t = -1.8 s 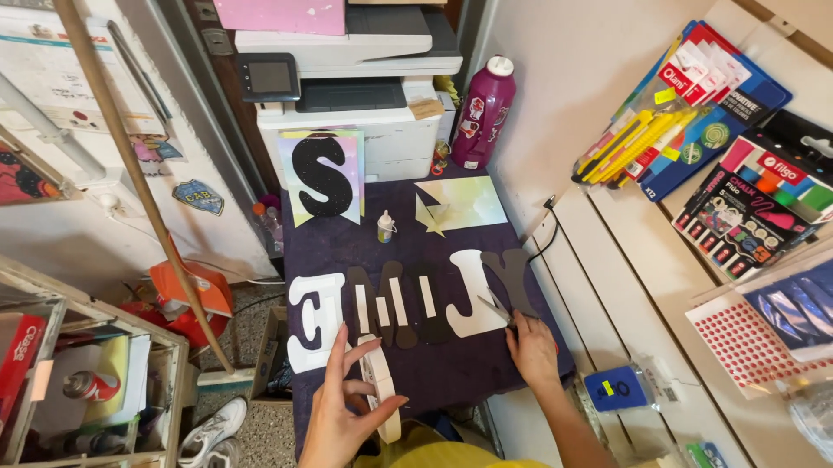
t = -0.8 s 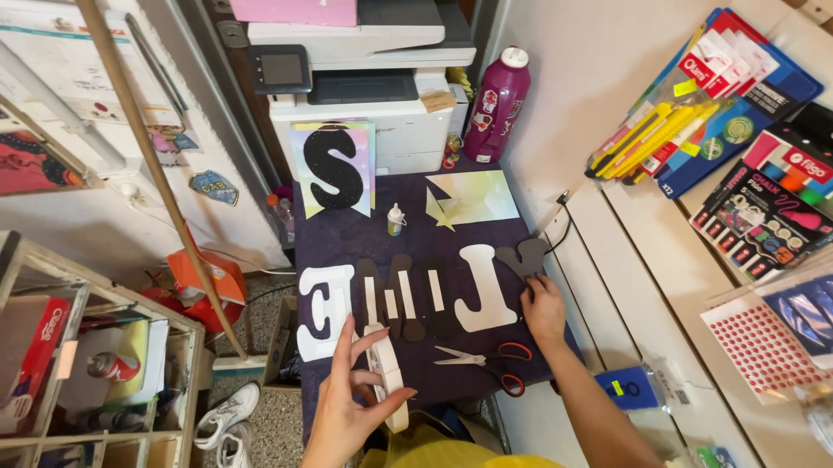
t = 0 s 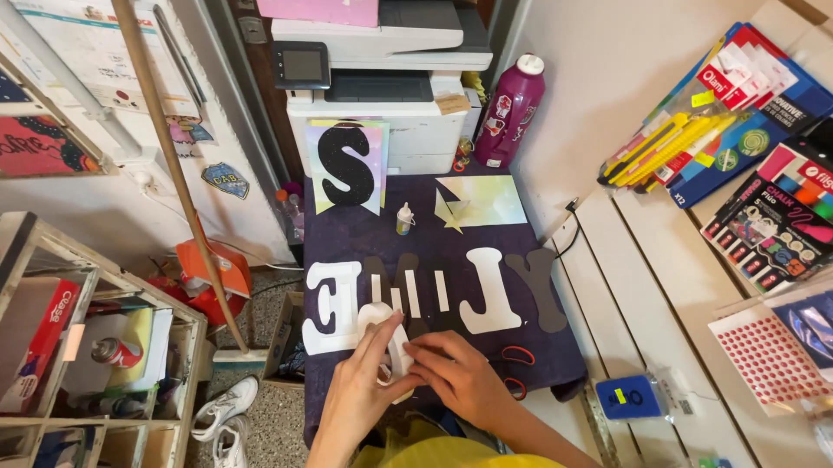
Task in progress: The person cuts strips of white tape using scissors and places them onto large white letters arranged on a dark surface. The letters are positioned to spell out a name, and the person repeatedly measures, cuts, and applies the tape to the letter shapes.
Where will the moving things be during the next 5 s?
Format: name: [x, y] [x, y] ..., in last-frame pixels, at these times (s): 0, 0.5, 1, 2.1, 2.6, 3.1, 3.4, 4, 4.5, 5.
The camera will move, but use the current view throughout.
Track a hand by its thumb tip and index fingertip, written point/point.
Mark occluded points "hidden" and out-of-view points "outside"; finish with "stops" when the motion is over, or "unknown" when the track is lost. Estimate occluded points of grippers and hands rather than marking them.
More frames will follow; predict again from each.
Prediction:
roll of white tape: [388, 351] [420, 397] [412, 398] [407, 406] [417, 410] [414, 404] [417, 406] [418, 390] [416, 384] [404, 384]
red and black scissors: [487, 365] [487, 365] [487, 365] [487, 363] [500, 365] [493, 348] [481, 350] [478, 342] [468, 341] [461, 351]
left hand: [417, 376]/[404, 315] [437, 403]/[407, 335] [444, 382]/[402, 305] [426, 381]/[403, 303] [434, 389]/[414, 294] [446, 400]/[429, 300] [451, 401]/[438, 302] [449, 386]/[439, 291] [441, 378]/[427, 296] [427, 374]/[405, 299]
right hand: [415, 369]/[406, 344] [428, 355]/[420, 352] [439, 314]/[435, 311] [497, 353]/[495, 338] [525, 391]/[531, 373] [525, 391]/[505, 343] [508, 382]/[502, 359] [508, 368]/[506, 351] [493, 362]/[496, 352] [493, 368]/[473, 334]

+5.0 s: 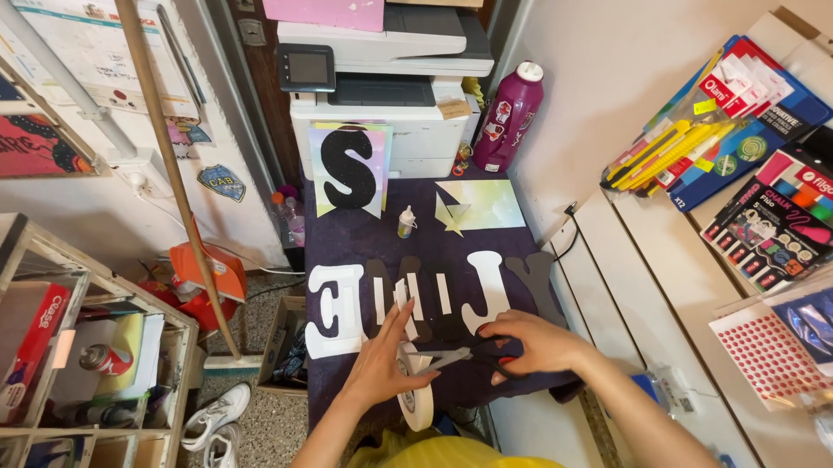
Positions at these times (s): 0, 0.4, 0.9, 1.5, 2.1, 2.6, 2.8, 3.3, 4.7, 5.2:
roll of white tape: [414, 386] [415, 382] [423, 388] [426, 393] [420, 393] [386, 406] [380, 411] stops
red and black scissors: [467, 352] [490, 314] [473, 369] stops
strip of white tape: [402, 309] [405, 304] [422, 319] [428, 325] [502, 279] [491, 273] [491, 272] [489, 274] [490, 276] hidden
left hand: [437, 376]/[413, 301] [438, 373]/[424, 347] [447, 381]/[403, 298] [454, 388]/[406, 305] [449, 384]/[399, 306] [439, 398]/[413, 322] [425, 386]/[401, 335] stops
right hand: [501, 369]/[480, 335] [512, 345]/[519, 303] [499, 386]/[492, 354] [432, 332]/[433, 334] [502, 286]/[505, 282] [493, 275]/[494, 275] [491, 273]/[493, 275] [488, 276]/[491, 276] [486, 272]/[505, 272] [483, 255]/[489, 239]

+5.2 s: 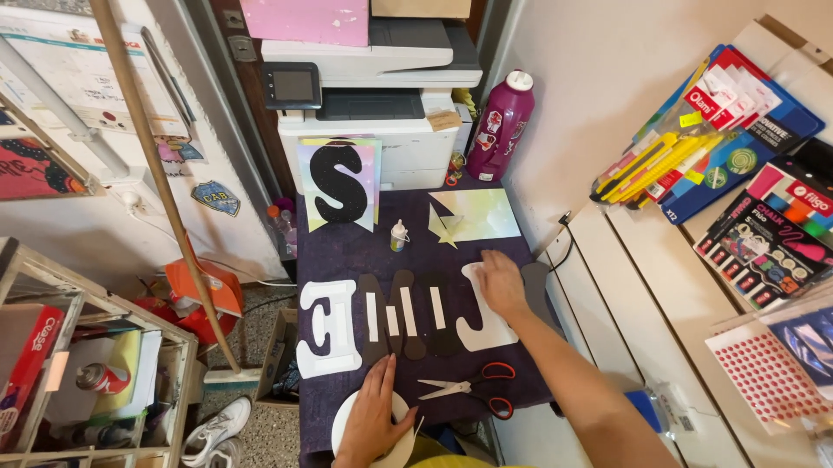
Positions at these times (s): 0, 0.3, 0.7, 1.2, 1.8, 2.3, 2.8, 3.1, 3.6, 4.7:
roll of white tape: [374, 430] [374, 430] [383, 393] [401, 375] [392, 371] [404, 383] [410, 387] [404, 385] [391, 379] [385, 380]
red and black scissors: [466, 386] [466, 386] [466, 386] [466, 386] [466, 386] [466, 386] [466, 386] [466, 386] [466, 386] [479, 358]
left hand: [420, 407]/[394, 355] [432, 425]/[393, 359] [414, 423]/[371, 345] [419, 384]/[371, 312] [392, 357]/[387, 324] [393, 344]/[352, 302] [408, 379]/[416, 355] [405, 379]/[406, 337] [391, 368]/[383, 322] [390, 367]/[388, 312]
right hand: [476, 267]/[483, 251] [456, 295]/[478, 259] [471, 264]/[487, 228] [429, 374]/[414, 357] [402, 397]/[395, 353] [411, 378]/[402, 355] [411, 385]/[403, 357] [408, 386]/[402, 356] [435, 377]/[432, 368] [506, 393]/[496, 367]

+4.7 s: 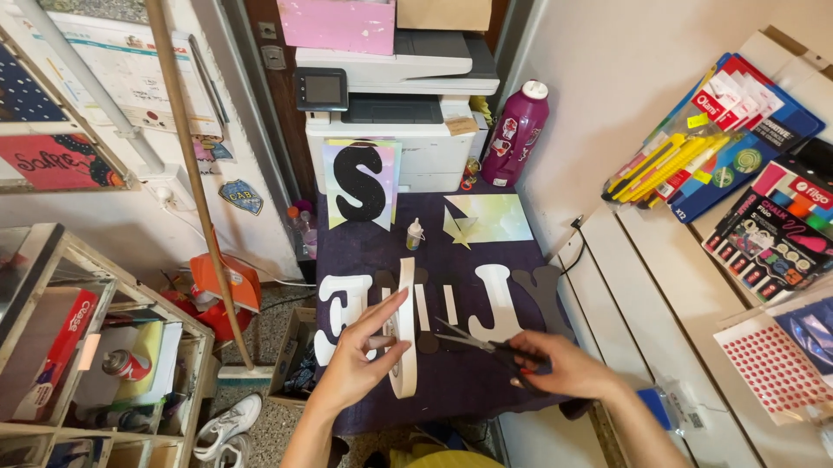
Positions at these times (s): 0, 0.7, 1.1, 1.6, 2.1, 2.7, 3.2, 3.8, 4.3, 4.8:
roll of white tape: [402, 352] [417, 361] [424, 358] [426, 356] [429, 359] [418, 356] [411, 355] [431, 370] [396, 366] [398, 378]
red and black scissors: [489, 346] [476, 338] [477, 334] [480, 334] [484, 336] [481, 319] [472, 382] [456, 392] stops
strip of white tape: hidden hidden hidden hidden hidden [416, 262] [432, 290] [487, 356] [524, 337] [504, 331]
left hand: [406, 344]/[406, 292] [427, 356]/[434, 297] [433, 356]/[441, 299] [436, 355]/[444, 298] [438, 361]/[446, 302] [432, 351]/[415, 265] [424, 359]/[411, 277] [451, 382]/[486, 327] [424, 380]/[460, 329] [433, 398]/[456, 362]
right hand: [515, 380]/[506, 356] [506, 364]/[494, 347] [508, 361]/[497, 344] [510, 358]/[504, 345] [512, 347]/[508, 346] [507, 354]/[510, 295] [493, 384]/[493, 371] [501, 363]/[502, 361] [535, 342]/[539, 345] [511, 329]/[517, 331]

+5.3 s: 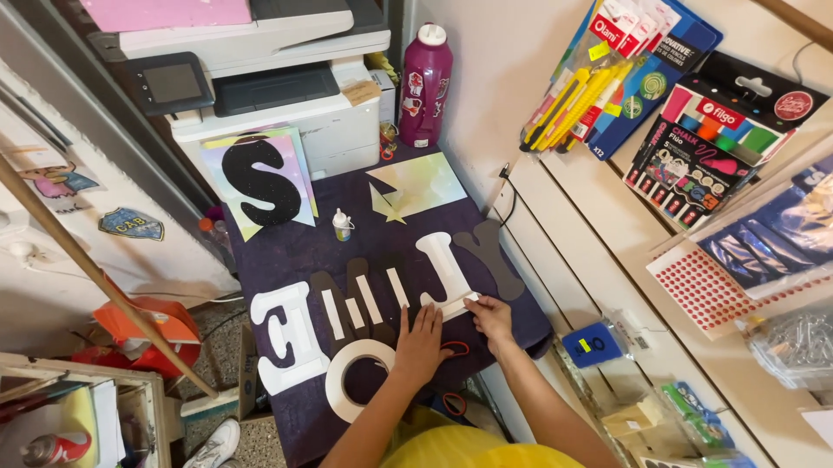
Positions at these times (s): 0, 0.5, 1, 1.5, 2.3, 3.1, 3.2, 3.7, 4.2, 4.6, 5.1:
roll of white tape: [364, 381] [364, 381] [364, 381] [364, 381] [364, 381] [365, 384] [365, 384] [364, 383] [367, 379] [374, 378] [419, 384]
left hand: [455, 351]/[441, 308] [457, 352]/[442, 313] [458, 353]/[441, 312] [458, 352]/[440, 316] [408, 334]/[394, 305] [382, 402]/[360, 382] [391, 407]/[372, 384] [396, 415]/[386, 397] [395, 396]/[383, 385] [402, 395]/[390, 380] [427, 400]/[384, 343]
right hand: [462, 298]/[474, 304] [466, 298]/[472, 294] [468, 299]/[474, 297] [480, 290]/[489, 295] [487, 278]/[499, 299] [409, 276]/[426, 242] [419, 248]/[433, 258] [420, 306]/[414, 302] [396, 371]/[380, 358] [400, 367]/[395, 361] [404, 364]/[399, 360]

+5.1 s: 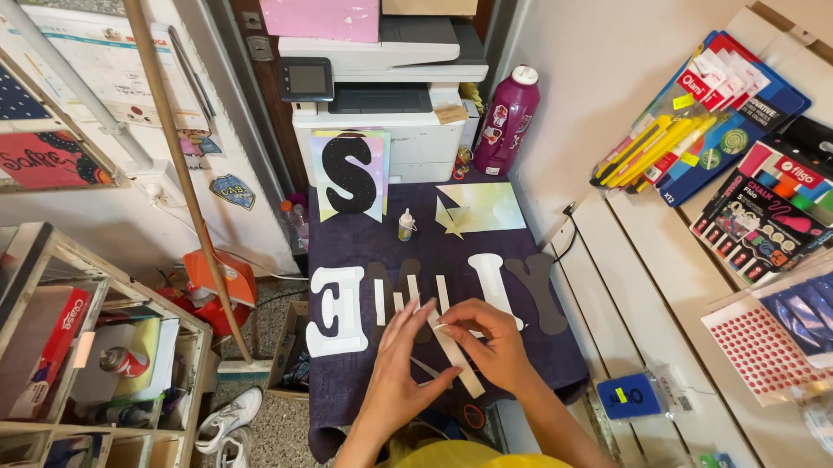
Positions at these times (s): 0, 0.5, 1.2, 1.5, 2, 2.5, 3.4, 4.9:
roll of white tape: [453, 356] [439, 373] [441, 356] [430, 345] [413, 344] [405, 345] [433, 360] [436, 360]
red and black scissors: [449, 381] [449, 381] [449, 381] [449, 381] [450, 375] [452, 381] [497, 339] [498, 336]
left hand: [459, 367]/[433, 305] [473, 369]/[427, 292] [462, 364]/[469, 320] [449, 353]/[449, 301] [422, 336]/[412, 283] [414, 340]/[407, 290] [457, 370]/[460, 304] [457, 361]/[437, 273]
right hand: [446, 328]/[442, 324] [454, 305]/[451, 298] [472, 290]/[470, 285] [485, 297]/[486, 279] [484, 382]/[479, 358] [476, 412]/[473, 383] [529, 362]/[524, 347] [534, 364]/[516, 324]

